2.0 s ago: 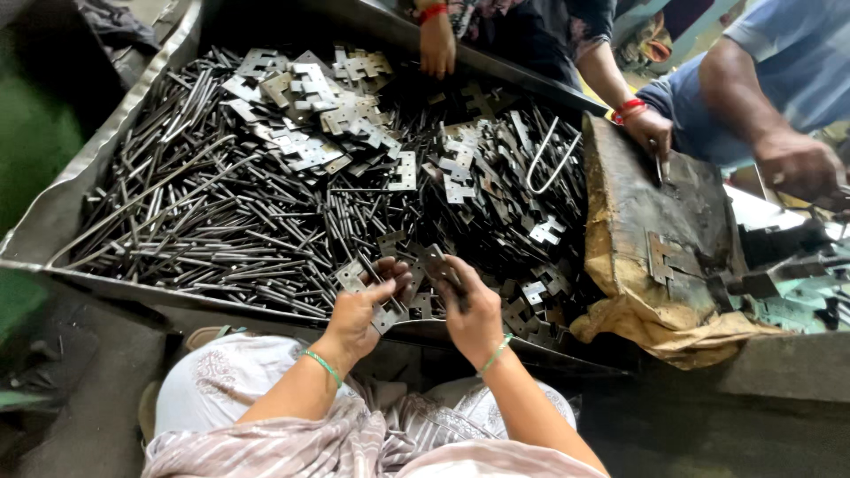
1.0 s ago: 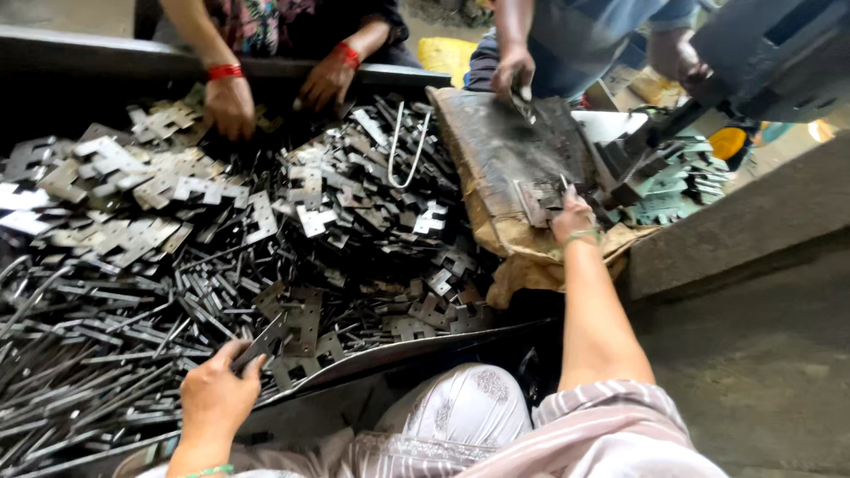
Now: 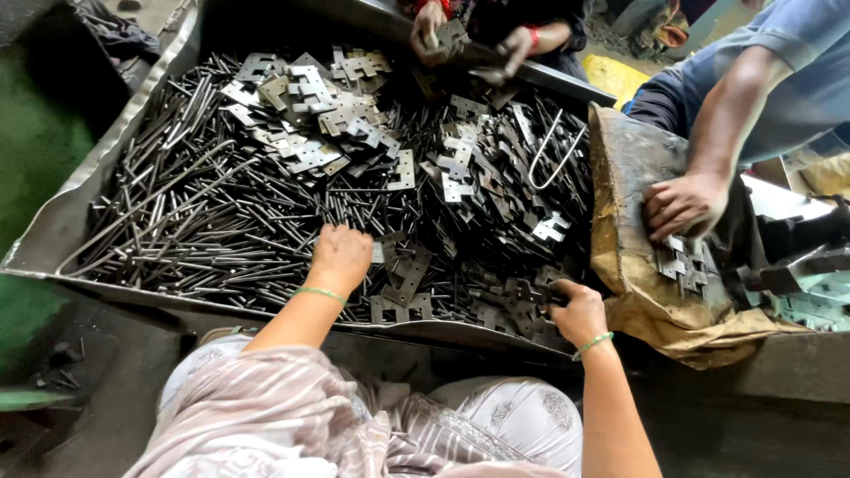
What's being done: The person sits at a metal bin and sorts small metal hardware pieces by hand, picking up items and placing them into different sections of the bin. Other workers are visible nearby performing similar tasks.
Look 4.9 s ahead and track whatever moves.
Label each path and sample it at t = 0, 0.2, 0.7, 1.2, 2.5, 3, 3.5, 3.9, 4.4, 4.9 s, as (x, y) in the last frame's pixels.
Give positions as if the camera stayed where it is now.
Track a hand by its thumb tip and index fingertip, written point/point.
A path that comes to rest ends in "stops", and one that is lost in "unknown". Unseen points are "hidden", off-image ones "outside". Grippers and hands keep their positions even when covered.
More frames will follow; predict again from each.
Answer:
notched steel hinge leaf: (369, 250) (343, 238) (423, 296) (673, 250) (661, 244) hidden hidden hidden hidden hidden
dark steel hinge leaf: (549, 287) (560, 286) (433, 302) (684, 266) (681, 251) hidden hidden hidden hidden hidden
notched steel hinge leaf: hidden hidden hidden (384, 258) (304, 213) (376, 236) (424, 293) (525, 284) (668, 251) (674, 265)
dark steel hinge leaf: hidden hidden hidden hidden (545, 228) (560, 261) (434, 299) (529, 298) (681, 264) (692, 268)
notched steel hinge leaf: hidden hidden hidden hidden hidden hidden hidden hidden (432, 301) (351, 212)
left hand: (358, 248)/(359, 248) (354, 243)/(346, 241) (424, 271)/(439, 281) (381, 270)/(364, 247) (332, 230)/(333, 205) (369, 239)/(373, 236) (419, 269)/(442, 278) (414, 296)/(427, 269) (419, 302)/(423, 289) (369, 240)/(375, 218)
right hand: (548, 304)/(553, 284) (566, 280)/(568, 270) (440, 324)/(436, 279) (659, 252)/(678, 220) (553, 241)/(548, 222) (581, 254)/(574, 242) (437, 307)/(440, 261) (537, 291)/(535, 269) (654, 261)/(655, 238) (532, 293)/(557, 272)

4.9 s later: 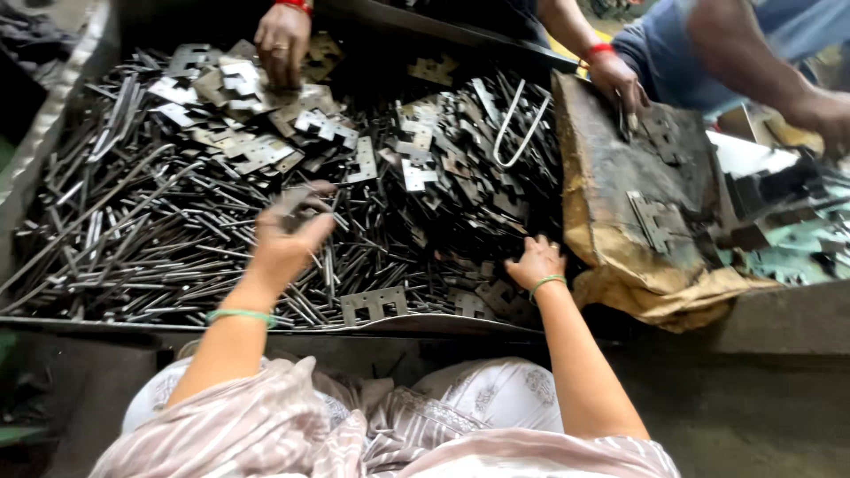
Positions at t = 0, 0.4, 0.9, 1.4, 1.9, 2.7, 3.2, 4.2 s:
notched steel hinge leaf: (300, 206) (375, 233) (385, 291) (501, 264) (627, 208) (642, 214) stops
dark steel hinge leaf: hidden (514, 270) (416, 270) (507, 279) (640, 220) (661, 217) stops
notched steel hinge leaf: (375, 305) (375, 305) (377, 302) (379, 299) (381, 296) (252, 214) (390, 250) (638, 215)
dark steel hinge leaf: hidden hidden hidden hidden hidden (495, 277) (531, 298) (654, 222)
left hand: (329, 230)/(333, 206) (367, 230)/(368, 230) (360, 259)/(397, 258) (409, 298)/(405, 267) (369, 310)/(366, 281) (276, 239)/(251, 176) (376, 247)/(381, 241) (382, 296)/(373, 252)
right hand: (507, 263)/(530, 238) (508, 272)/(521, 259) (443, 300)/(427, 277) (519, 271)/(504, 243) (618, 221)/(625, 195) (501, 281)/(499, 266) (540, 288)/(530, 266) (580, 234)/(592, 200)

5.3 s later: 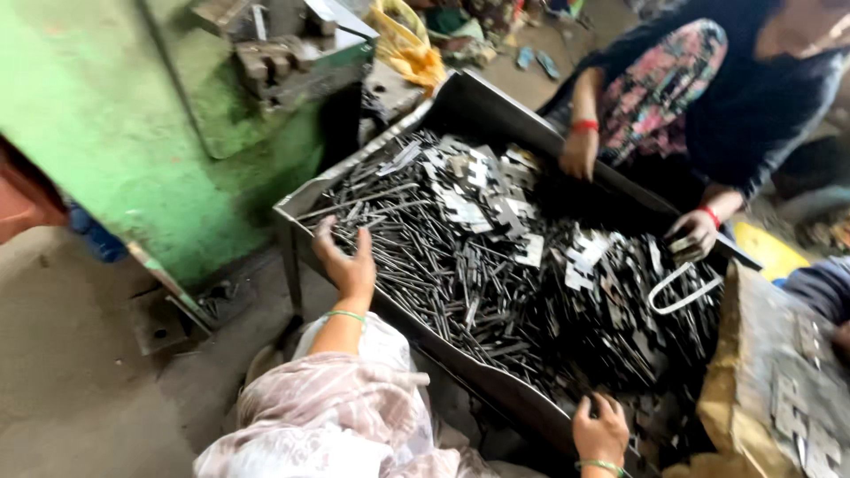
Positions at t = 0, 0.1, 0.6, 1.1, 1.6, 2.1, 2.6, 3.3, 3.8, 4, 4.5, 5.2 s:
long U-shaped metal tongs: (361, 202) (361, 202) (370, 215) (386, 201) (415, 205) (599, 359) (642, 361) (531, 233) (530, 202) (525, 223) (544, 342) (539, 214)
notched steel hinge plate: hidden hidden hidden hidden hidden hidden hidden hidden hidden (521, 207) (513, 307) (511, 331)
left hand: (364, 236)/(333, 223) (328, 225)/(298, 220) (376, 244)/(355, 227) (387, 217)/(381, 215) (403, 208)/(393, 221) (489, 332)/(496, 343) (525, 379)/(525, 378) (467, 276)/(470, 262) (476, 273)/(478, 261) (473, 271)/(474, 257) (471, 283)/(469, 263) (473, 276)/(472, 264)
right hand: (586, 396)/(595, 391) (591, 397)/(600, 393) (593, 394)/(598, 389) (593, 402)/(598, 399) (591, 406)/(596, 403) (570, 398)/(572, 361) (601, 383)/(599, 358) (524, 267)/(550, 247) (521, 239)/(551, 212) (522, 269)/(549, 232) (559, 401)/(585, 344) (535, 248)/(557, 233)

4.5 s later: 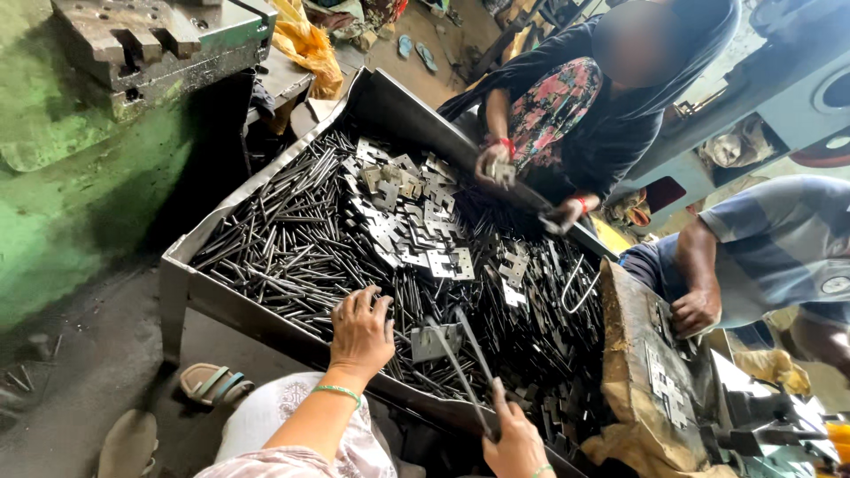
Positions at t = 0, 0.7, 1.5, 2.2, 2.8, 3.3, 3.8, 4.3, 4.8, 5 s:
long U-shaped metal tongs: (467, 372) (440, 229) (472, 303) (413, 262) (450, 296) (446, 254) (414, 342) (446, 358) (465, 348) (468, 357)
notched steel hinge plate: (436, 341) (438, 369) (438, 369) (438, 369) (438, 369) (438, 369) hidden hidden hidden hidden
bunch of steel hinge plates: hidden (433, 214) (421, 355) stops
left hand: (389, 320)/(384, 297) (392, 314)/(390, 300) (386, 317)/(389, 298) (378, 311)/(378, 288) (396, 320)/(384, 293) (395, 317)/(382, 293) (403, 331)/(385, 285) (395, 331)/(376, 298) (383, 341)/(362, 310) (379, 349)/(360, 307)
right hand: (486, 427)/(502, 366) (438, 263)/(456, 244) (467, 354)/(494, 308) (436, 315)/(437, 268) (458, 355)/(473, 313) (442, 274)/(454, 265) (437, 409)/(447, 354) (458, 421)/(479, 374) (477, 400)/(498, 371) (472, 399)/(497, 371)

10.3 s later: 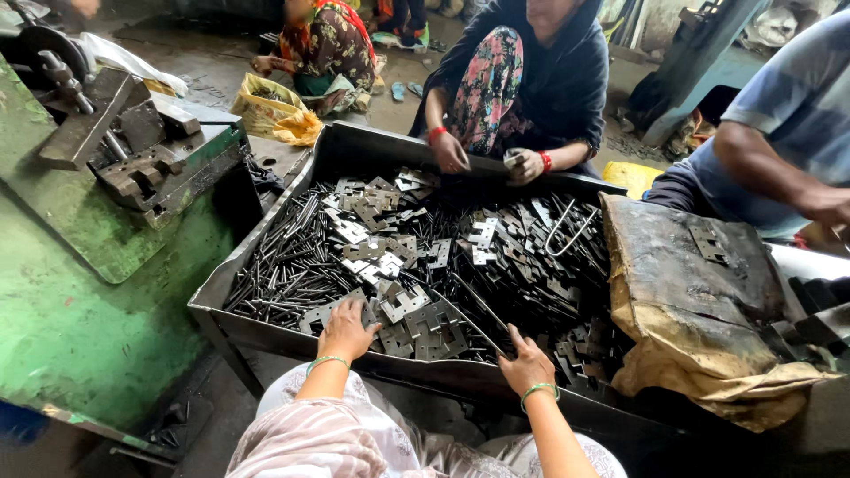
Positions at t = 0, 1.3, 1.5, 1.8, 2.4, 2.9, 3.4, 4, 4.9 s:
long U-shaped metal tongs: (478, 316) (376, 257) (329, 258) (281, 277) stops
notched steel hinge leaf: hidden hidden hidden hidden (353, 292) (390, 295) (379, 321) (388, 316) (363, 310)
left hand: (378, 325)/(359, 301) (397, 321)/(396, 312) (402, 321)/(402, 318) (397, 327)/(396, 321) (332, 289)/(336, 288) (395, 289)/(398, 275) (388, 323)/(385, 310) (392, 333)/(388, 316) (371, 306)/(366, 301)
right hand: (500, 357)/(511, 321) (394, 306)/(406, 273) (339, 277)/(353, 252) (349, 294)/(349, 270) (552, 348)/(567, 335) (524, 312)/(539, 283) (546, 307)/(541, 301) (548, 332)/(548, 315) (543, 355)/(548, 344)

